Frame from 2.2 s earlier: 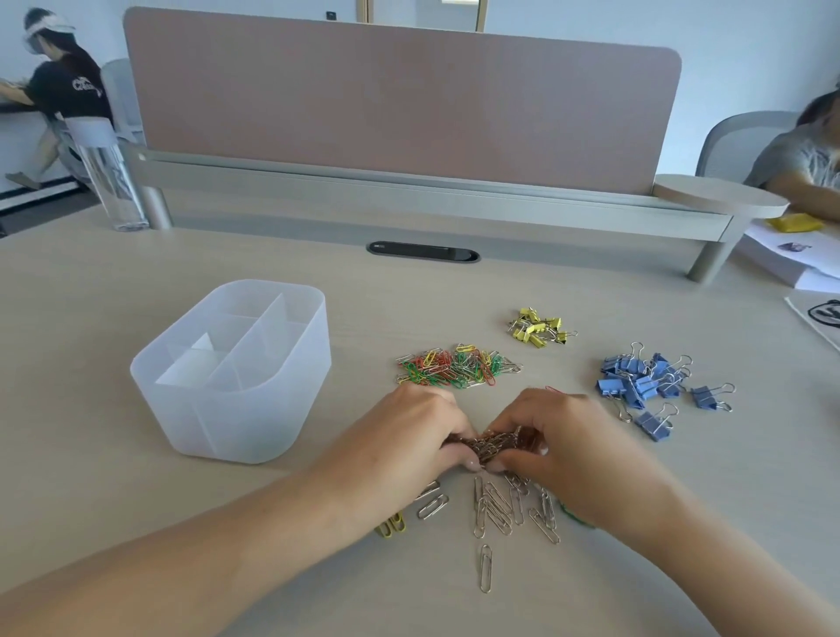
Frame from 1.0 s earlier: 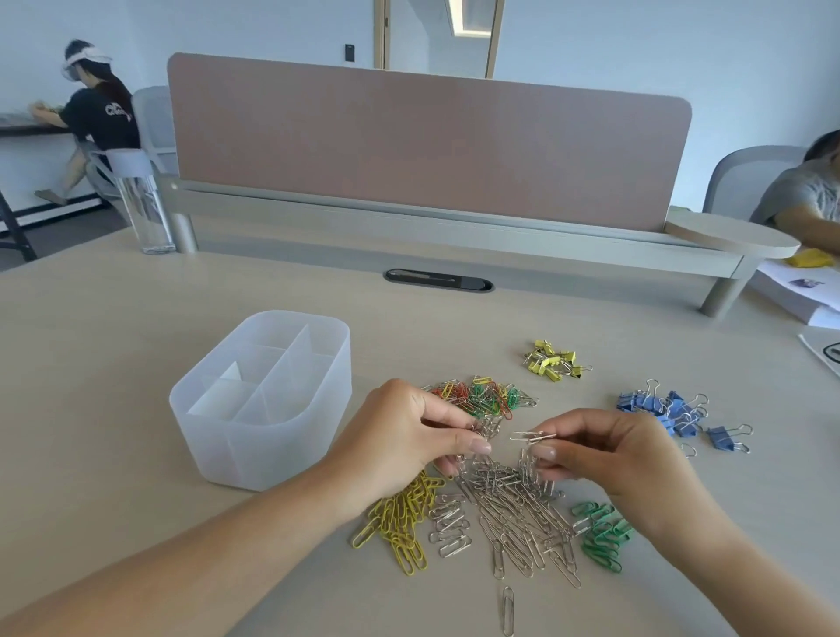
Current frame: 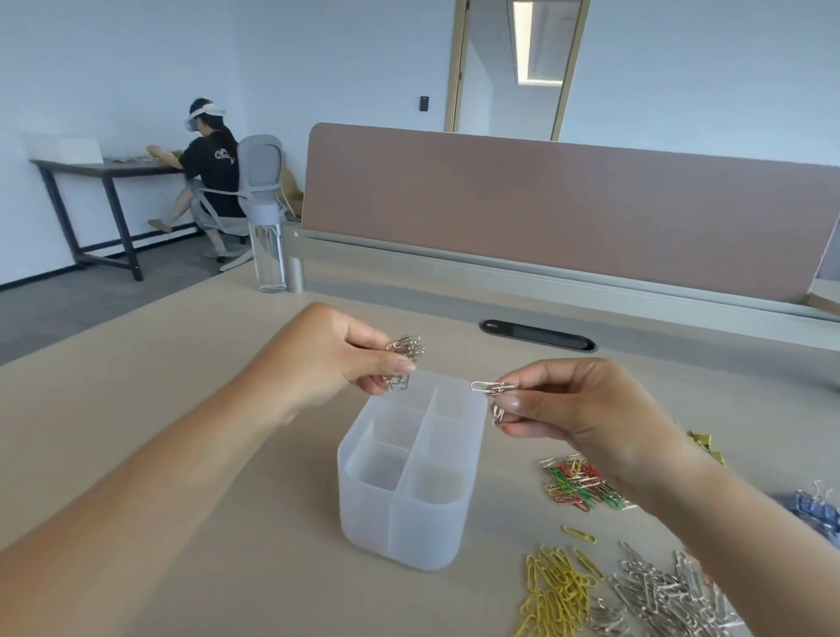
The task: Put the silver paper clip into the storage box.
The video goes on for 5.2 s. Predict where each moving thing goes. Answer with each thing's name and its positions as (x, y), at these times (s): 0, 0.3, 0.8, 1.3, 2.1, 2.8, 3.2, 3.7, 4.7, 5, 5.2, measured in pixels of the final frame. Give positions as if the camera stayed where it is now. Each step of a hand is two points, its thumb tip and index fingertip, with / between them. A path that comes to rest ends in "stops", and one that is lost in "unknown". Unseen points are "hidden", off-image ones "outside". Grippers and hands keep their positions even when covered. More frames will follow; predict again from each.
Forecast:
bunch of silver paper clips: (402, 359) (365, 358) (387, 379) (395, 407) hidden hidden hidden hidden hidden hidden hidden
bunch of silver paper clips: (669, 594) (669, 594) (669, 594) (669, 594) (669, 594) (669, 594) (669, 594) (678, 623) (665, 610) (695, 623) (707, 628)
left hand: (415, 370)/(409, 367) (377, 370)/(367, 370) (399, 389)/(393, 384) (406, 401)/(402, 403) (431, 399)/(432, 377) (617, 585)/(607, 562) outside/(607, 584) (653, 634)/(643, 605) (663, 619)/(655, 608) outside outside
right hand: (502, 410)/(495, 403) (412, 403)/(412, 402) (404, 396)/(397, 386) (401, 395)/(397, 381) (448, 397)/(435, 375) (676, 618)/(674, 600) outside/(726, 613) outside outside outside outside

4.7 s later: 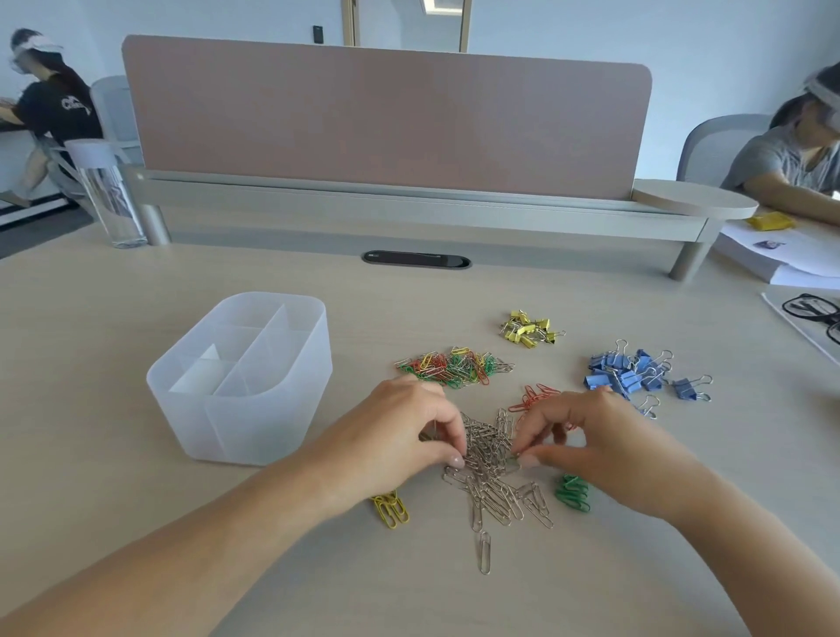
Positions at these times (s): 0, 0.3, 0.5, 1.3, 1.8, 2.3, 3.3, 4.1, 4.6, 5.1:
bunch of silver paper clips: (487, 457) (502, 459) (511, 460) (507, 451) (504, 443) (494, 463) (479, 454) (486, 443) (485, 435) (478, 437)
left hand: (469, 458)/(464, 452) (495, 522)/(510, 497) (505, 554)/(524, 534) (511, 495)/(547, 478) (511, 492)/(534, 468) (512, 454)/(523, 435) (434, 409)/(481, 402) (480, 445)/(480, 428) (483, 426)/(481, 418) (472, 422)/(466, 419)
right hand: (515, 461)/(517, 457) (536, 513)/(536, 492) (525, 516)/(531, 491) (532, 461)/(524, 458) (524, 452)/(536, 451) (550, 432)/(542, 426) (514, 430)/(490, 408) (476, 460)/(467, 420) (484, 441)/(482, 420) (484, 440)/(483, 423)

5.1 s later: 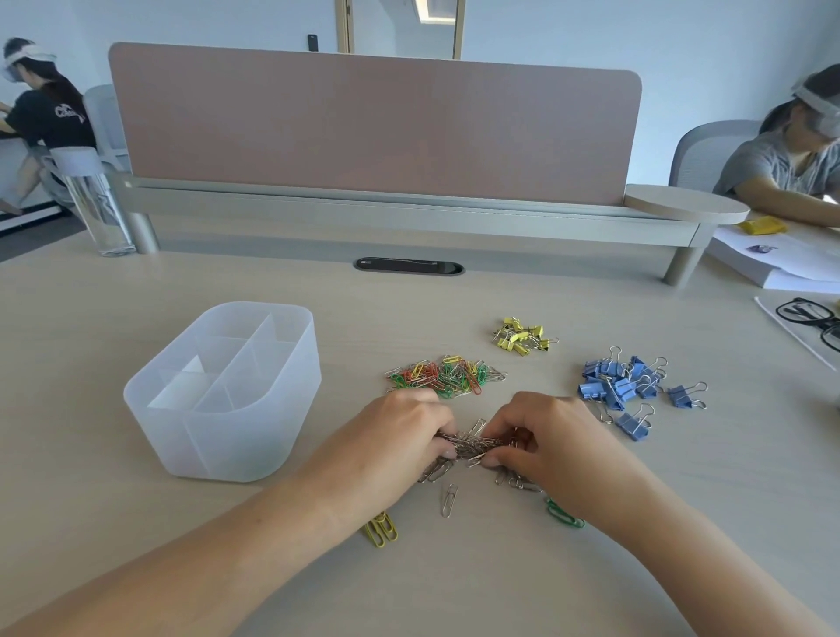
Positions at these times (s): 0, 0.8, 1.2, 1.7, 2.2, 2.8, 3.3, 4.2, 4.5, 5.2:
bunch of silver paper clips: (471, 448) (468, 436) (474, 416) (465, 346) (347, 316) (293, 309) (197, 316) (186, 397) stops
left hand: (462, 433)/(457, 430) (448, 424)/(443, 420) (448, 414)/(443, 412) (356, 342)/(353, 340) (207, 336)/(210, 335) (215, 358)/(231, 370) (201, 340)/(212, 312) (194, 339)/(199, 310) (186, 339)/(209, 316) (185, 340)/(209, 318)
right hand: (475, 452)/(474, 434) (473, 447)/(473, 439) (493, 429)/(496, 429) (466, 366)/(471, 359) (343, 328)/(347, 324) (300, 321)/(302, 319) (194, 333)/(203, 329) (205, 320)/(193, 319) (253, 350)/(241, 373) (295, 363)/(289, 390)

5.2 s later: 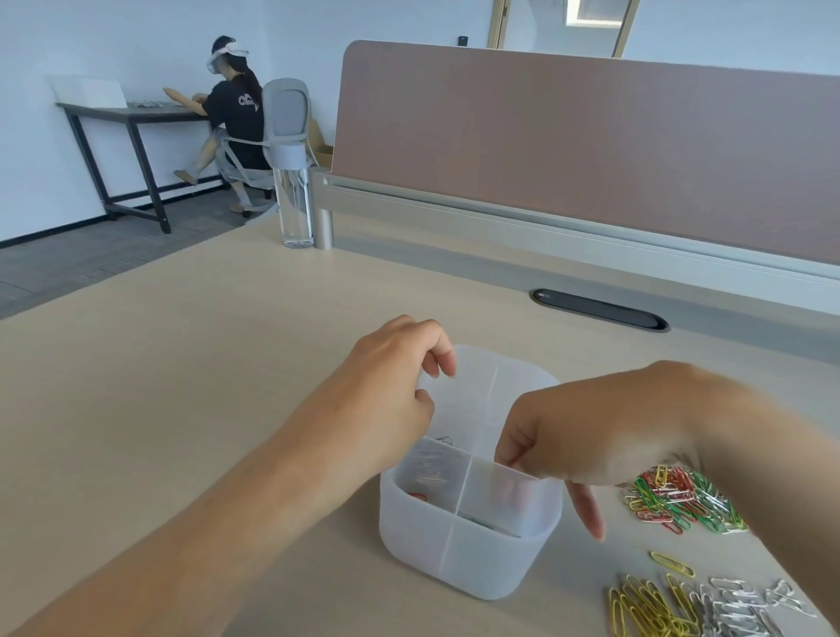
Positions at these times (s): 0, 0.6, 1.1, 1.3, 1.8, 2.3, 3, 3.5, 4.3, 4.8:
silver paper clip: hidden hidden hidden hidden hidden (520, 498) (530, 495) (538, 468) (534, 430) (539, 436)
left hand: (413, 387)/(453, 373) (410, 386)/(455, 372) (409, 383)/(457, 370) (410, 381)/(458, 370) (409, 380)/(458, 368) (409, 381)/(460, 370) (409, 384)/(461, 371) (411, 386)/(464, 380) (549, 448)/(546, 426) (551, 451)/(540, 443)
right hand: (546, 452)/(555, 499) (531, 467)/(485, 527) (520, 483)/(496, 503) (523, 480)/(501, 505) (520, 483)/(493, 515) (541, 451)/(508, 494) (528, 495)/(515, 486) (514, 452)/(504, 446) (522, 423)/(522, 410) (529, 422)/(531, 411)

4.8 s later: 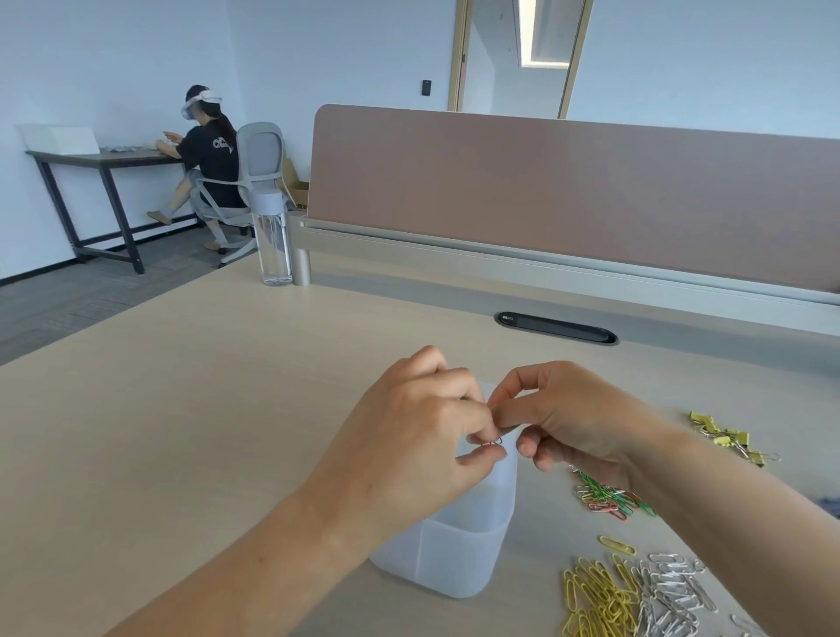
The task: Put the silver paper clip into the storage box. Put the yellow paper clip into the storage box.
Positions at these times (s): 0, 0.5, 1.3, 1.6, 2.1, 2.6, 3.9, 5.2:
silver paper clip: (493, 440) (489, 426) (427, 423) hidden hidden hidden hidden hidden
bunch of yellow paper clips: (601, 598) (601, 598) (601, 598) (601, 598) (601, 598) (601, 598) (601, 598) (597, 623)
left hand: (502, 451)/(493, 445) (477, 428)/(485, 428) (424, 410)/(421, 414) (405, 412)/(406, 422) (397, 383)/(398, 368) (381, 389)/(391, 381) (626, 525)/(640, 510) (561, 535)/(610, 550)
right hand: (486, 429)/(487, 420) (489, 427)/(474, 430) (494, 442)/(490, 445) (477, 429)/(470, 433) (523, 502)/(506, 504) (537, 445)/(535, 449) (685, 579)/(668, 572) (649, 618)/(616, 571)

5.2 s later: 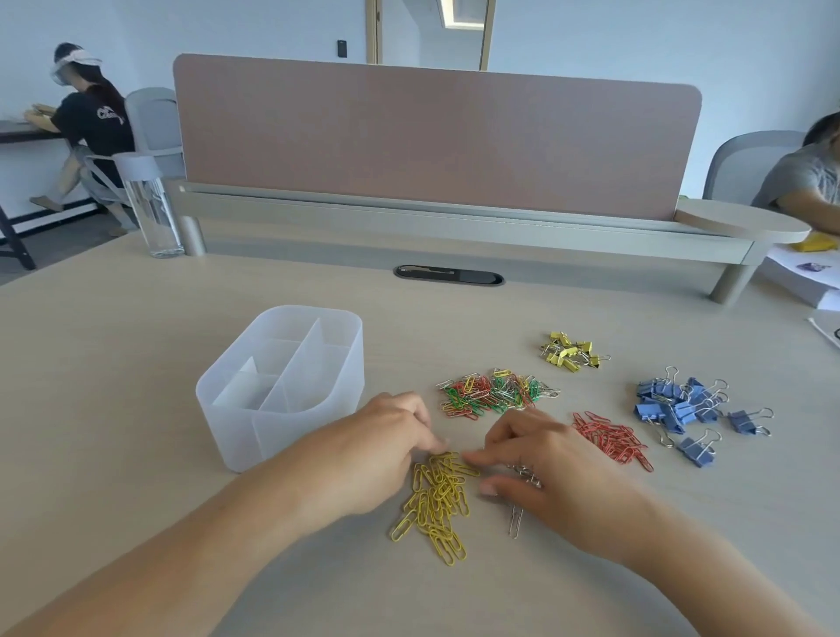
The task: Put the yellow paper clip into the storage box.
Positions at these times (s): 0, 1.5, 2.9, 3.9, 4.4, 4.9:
bunch of yellow paper clips: (436, 496) (447, 457) (445, 398) (312, 401) stops
left hand: (413, 435)/(457, 442) (419, 447)/(422, 434) (322, 366)/(340, 357) (319, 344)/(318, 319) (408, 386)/(427, 380) (376, 447)/(399, 454)
right hand: (472, 483)/(453, 454) (461, 450)/(457, 445) (443, 412)/(445, 415) (346, 326)/(319, 339) (459, 470)/(455, 461) (460, 504)/(465, 490)

